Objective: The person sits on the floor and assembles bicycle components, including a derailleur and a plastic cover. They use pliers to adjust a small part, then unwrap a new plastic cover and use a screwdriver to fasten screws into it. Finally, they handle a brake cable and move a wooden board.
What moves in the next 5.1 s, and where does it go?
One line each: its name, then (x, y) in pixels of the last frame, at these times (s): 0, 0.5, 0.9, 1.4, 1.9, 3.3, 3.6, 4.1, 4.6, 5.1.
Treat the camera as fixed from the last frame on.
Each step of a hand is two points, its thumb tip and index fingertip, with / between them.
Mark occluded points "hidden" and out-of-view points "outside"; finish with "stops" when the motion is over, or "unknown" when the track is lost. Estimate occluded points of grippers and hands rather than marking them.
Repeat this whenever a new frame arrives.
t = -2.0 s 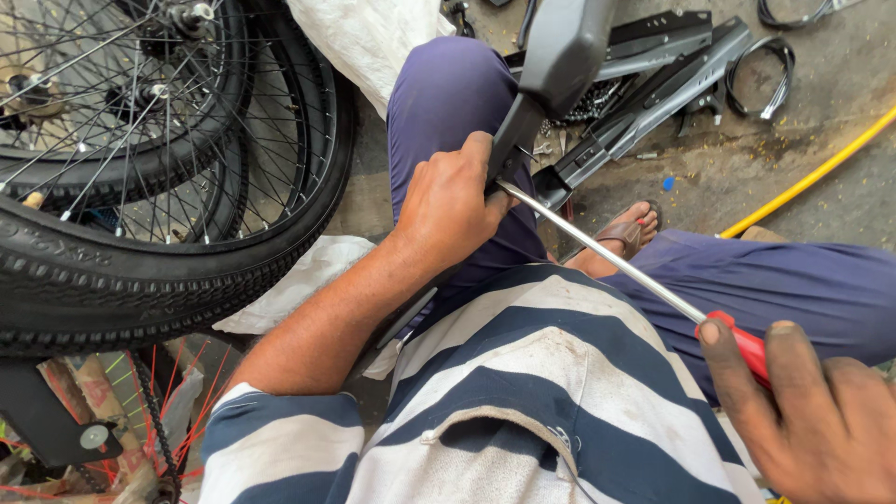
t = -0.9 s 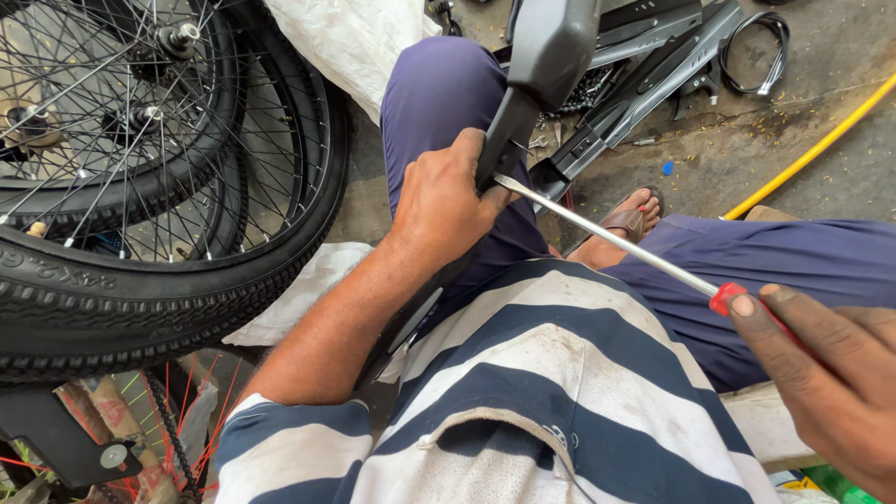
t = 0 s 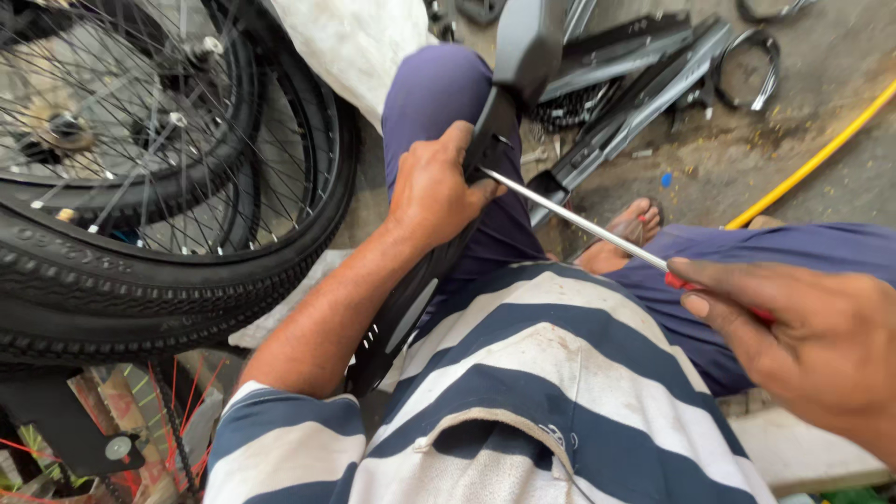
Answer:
long red-handled screwdriver: (637, 252) (679, 248) (658, 269) (647, 269) (635, 271) (680, 70) outside (798, 202) (670, 257) (653, 253)
long black and grey plastic mudguard: (483, 168) (470, 169) (472, 162) (482, 162) (481, 161) (360, 196) stops
long black and grey plastic mudguard: (633, 115) (633, 115) (633, 115) (633, 115) (633, 115) (636, 106) (780, 135) (583, 52) (472, 160) (479, 159)
left hand: (499, 183)/(465, 153) (480, 183)/(464, 152) (489, 176)/(453, 153) (488, 180)/(461, 156) (484, 180)/(464, 153) (399, 111)/(392, 95) (689, 122)/(752, 46) (583, 108)/outside (485, 183)/(460, 121) (490, 179)/(465, 127)
right hand: (696, 295)/(688, 259) (773, 335)/(760, 285) (741, 333)/(720, 287) (732, 339)/(700, 296) (708, 327)/(674, 291) (621, 124)/(622, 124) (835, 109)/(785, 115) (774, 208)/(784, 187) (759, 326)/(748, 278) (764, 344)/(702, 284)

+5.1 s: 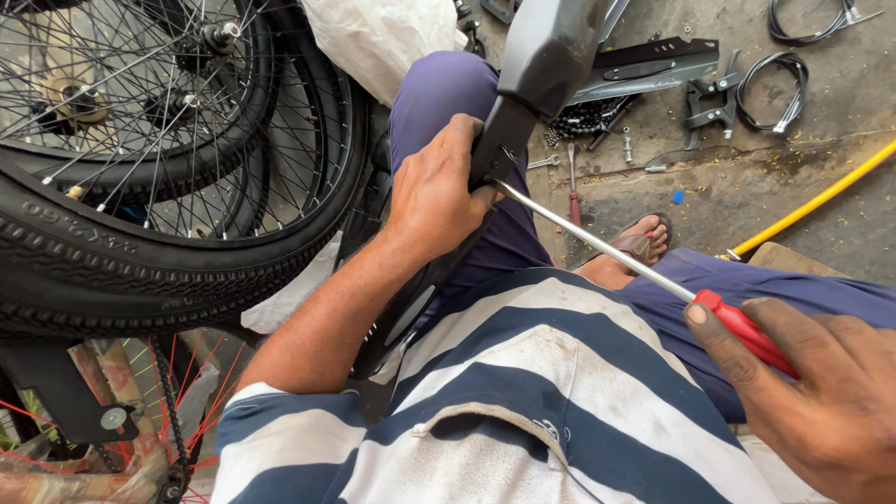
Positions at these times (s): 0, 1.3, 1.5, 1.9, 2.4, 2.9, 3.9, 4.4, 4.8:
long red-handled screwdriver: (651, 277) (626, 280) (657, 286) (659, 287) (645, 286) (636, 279) (640, 264) (632, 194) (560, 210)
long black and grey plastic mudguard: (487, 171) (486, 172) (483, 167) (466, 174) (474, 173) (475, 171) (476, 172) (444, 158) (372, 151)
left hand: (498, 189)/(477, 136) (486, 179)/(490, 127) (492, 183)/(480, 129) (490, 180)/(481, 159) (493, 174)/(472, 156) (492, 172)/(468, 160) (493, 172)/(470, 158) (458, 168)/(451, 159) (404, 196)/(407, 176)
right hand: (753, 377)/(696, 314) (686, 366)/(675, 310) (723, 362)/(710, 297) (730, 367)/(709, 318) (709, 369)/(693, 308) (729, 363)/(683, 334) (713, 352)/(699, 304) (666, 243)/(678, 215) (604, 219)/(622, 188)

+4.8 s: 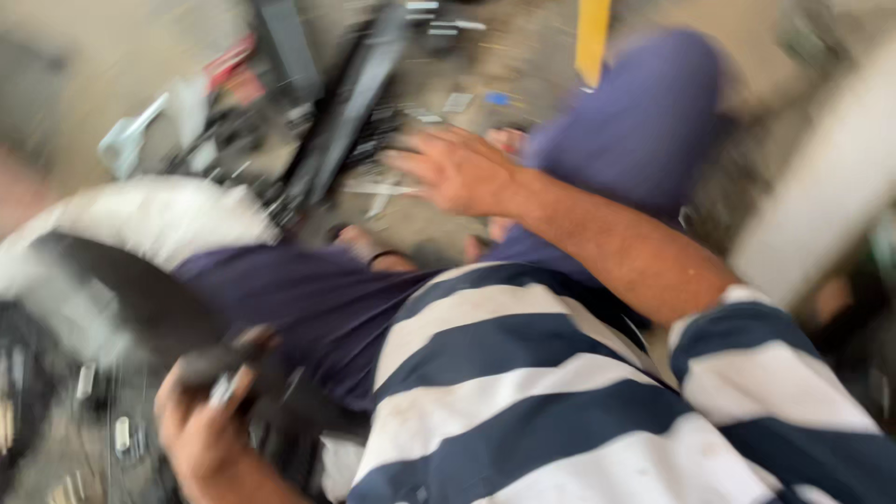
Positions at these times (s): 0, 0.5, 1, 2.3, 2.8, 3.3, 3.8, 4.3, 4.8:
long black and grey plastic mudguard: (210, 364) (251, 312) (200, 264) (276, 282) (296, 289) (161, 412) (331, 390) (295, 418) (295, 418)
short black and grey plastic mudguard: (350, 112) (350, 112) (350, 112) (350, 112) (350, 112) (350, 112) (350, 112) (331, 105) (305, 132)
red-handled pliers: hidden (588, 207) hidden (333, 268) (323, 306) (373, 195) (396, 224) (393, 213) (393, 213)
left hand: (245, 377)/(237, 361) (217, 307)/(205, 268) (262, 291)/(222, 244) (261, 193)/(313, 182) (275, 196)/(340, 216) (185, 347)/(208, 310) (308, 370)/(291, 379) (284, 386)/(275, 390) (206, 207)/(146, 169)
right hand: (429, 201)/(414, 170) (653, 203)/(663, 202) (588, 199)/(605, 179) (446, 216)/(411, 188) (467, 226)/(433, 200) (463, 168)/(442, 143) (433, 206)/(420, 187) (340, 168)/(337, 158) (263, 65)/(244, 39)

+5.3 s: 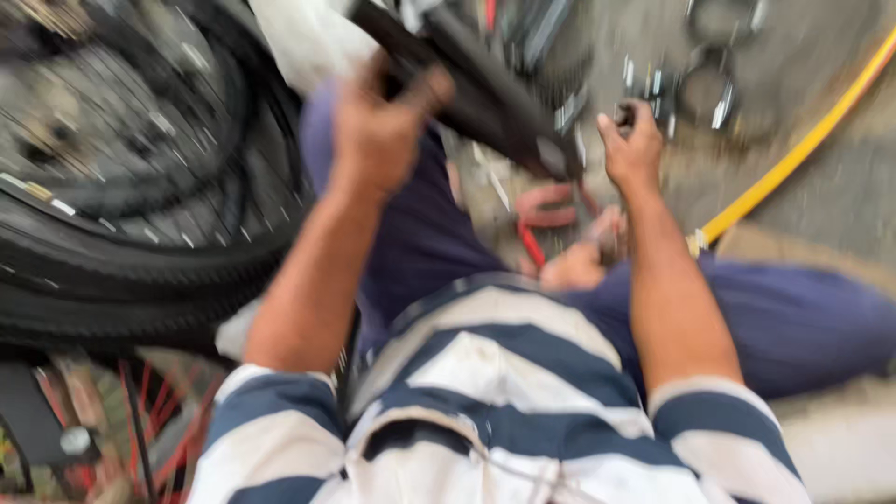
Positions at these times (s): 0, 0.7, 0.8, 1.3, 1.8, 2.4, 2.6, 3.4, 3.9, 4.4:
long red-handled screwdriver: (515, 221) (515, 221) (515, 221) (595, 178) (543, 114) (459, 109) (469, 110) (613, 143) (591, 153) (617, 161)
short black and grey plastic mudguard: (476, 98) (308, 150) (284, 171) (306, 143) (346, 148) (187, 132) (227, 130) (442, 58) (450, 20) (439, 1)
left hand: (443, 76)/(428, 42) (356, 137)/(385, 129) (358, 124)/(383, 118) (317, 114)/(348, 108) (379, 154)/(381, 114) (377, 137)/(383, 124) (419, 147)/(395, 130) (495, 73)/(477, 46) (491, 49)/(477, 26) (494, 75)/(483, 54)
right hand: (595, 117)/(612, 102) (535, 238)/(523, 214) (536, 228)/(521, 203) (642, 178)/(611, 151) (507, 192)/(516, 146) (425, 195)/(454, 169) (431, 192)/(452, 164) (634, 183)/(638, 157) (620, 183)/(623, 152) (676, 233)/(668, 186)

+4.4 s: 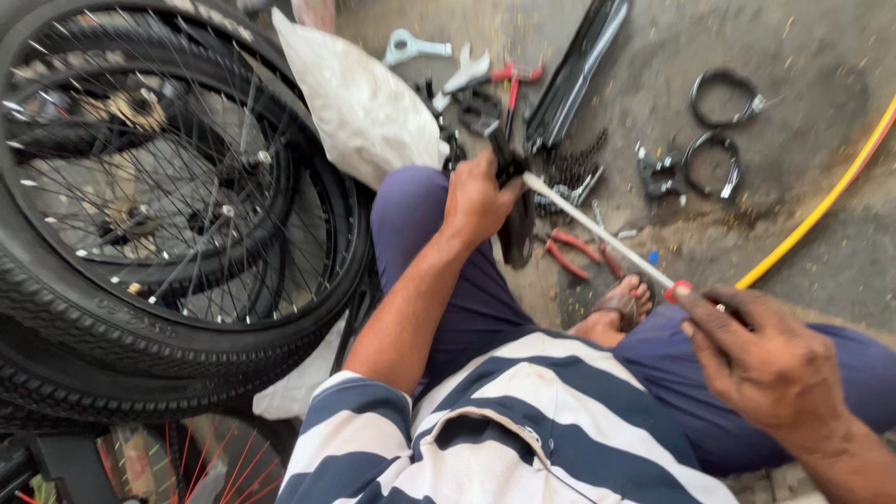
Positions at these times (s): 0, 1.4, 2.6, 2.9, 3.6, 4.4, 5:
long red-handled screwdriver: (637, 260) (627, 267) (604, 233) (623, 229) (613, 262) (600, 302) (610, 305)
short black and grey plastic mudguard: (514, 203) (515, 187) (512, 202) (521, 186) (528, 217) (506, 221) (505, 218)
left hand: (522, 178)/(513, 161) (531, 186)/(523, 174) (519, 155)/(507, 146) (529, 163)/(516, 143) (524, 183)/(510, 160) (509, 228)/(509, 202) (512, 225)/(510, 208)
right hand: (695, 331)/(686, 292) (708, 339)/(684, 304) (670, 292)/(654, 254) (670, 284)/(667, 242) outside (654, 369)/(654, 333) (673, 374)/(648, 337)

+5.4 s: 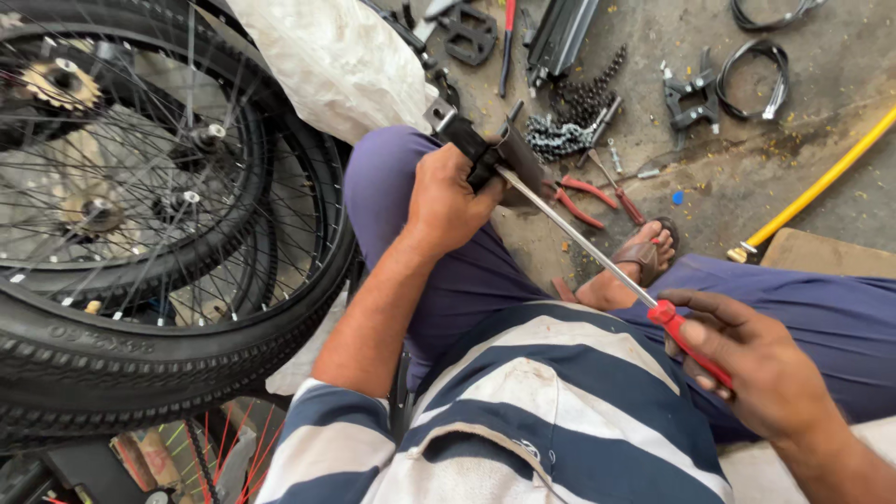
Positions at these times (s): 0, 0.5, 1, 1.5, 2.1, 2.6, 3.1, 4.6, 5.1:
long red-handled screwdriver: (619, 276) (635, 271) (632, 261) (648, 270) (639, 254) (623, 238) hidden outside (667, 131)
short black and grey plastic mudguard: (504, 157) (508, 165) (506, 166) (515, 152) (513, 157) (525, 128) (313, 38) (442, 104) (442, 104)
short black and grey plastic mudguard: (563, 28) (563, 28) (563, 28) (563, 28) (563, 28) (563, 28) (563, 28) (768, 30) (575, 210)
left hand: (498, 178)/(501, 144) (501, 177)/(503, 140) (505, 177)/(506, 141) (506, 172)/(507, 145) (507, 161)/(499, 137) (501, 148)/(491, 122) (252, 75)/(244, 61) (598, 168)/(593, 86) (527, 145)/(523, 111)
right hand: (673, 342)/(671, 295) (697, 346)/(694, 292) (702, 337)/(685, 294) (715, 334)/(706, 289) (696, 321)/(688, 278) (691, 292)/(682, 261) unknown

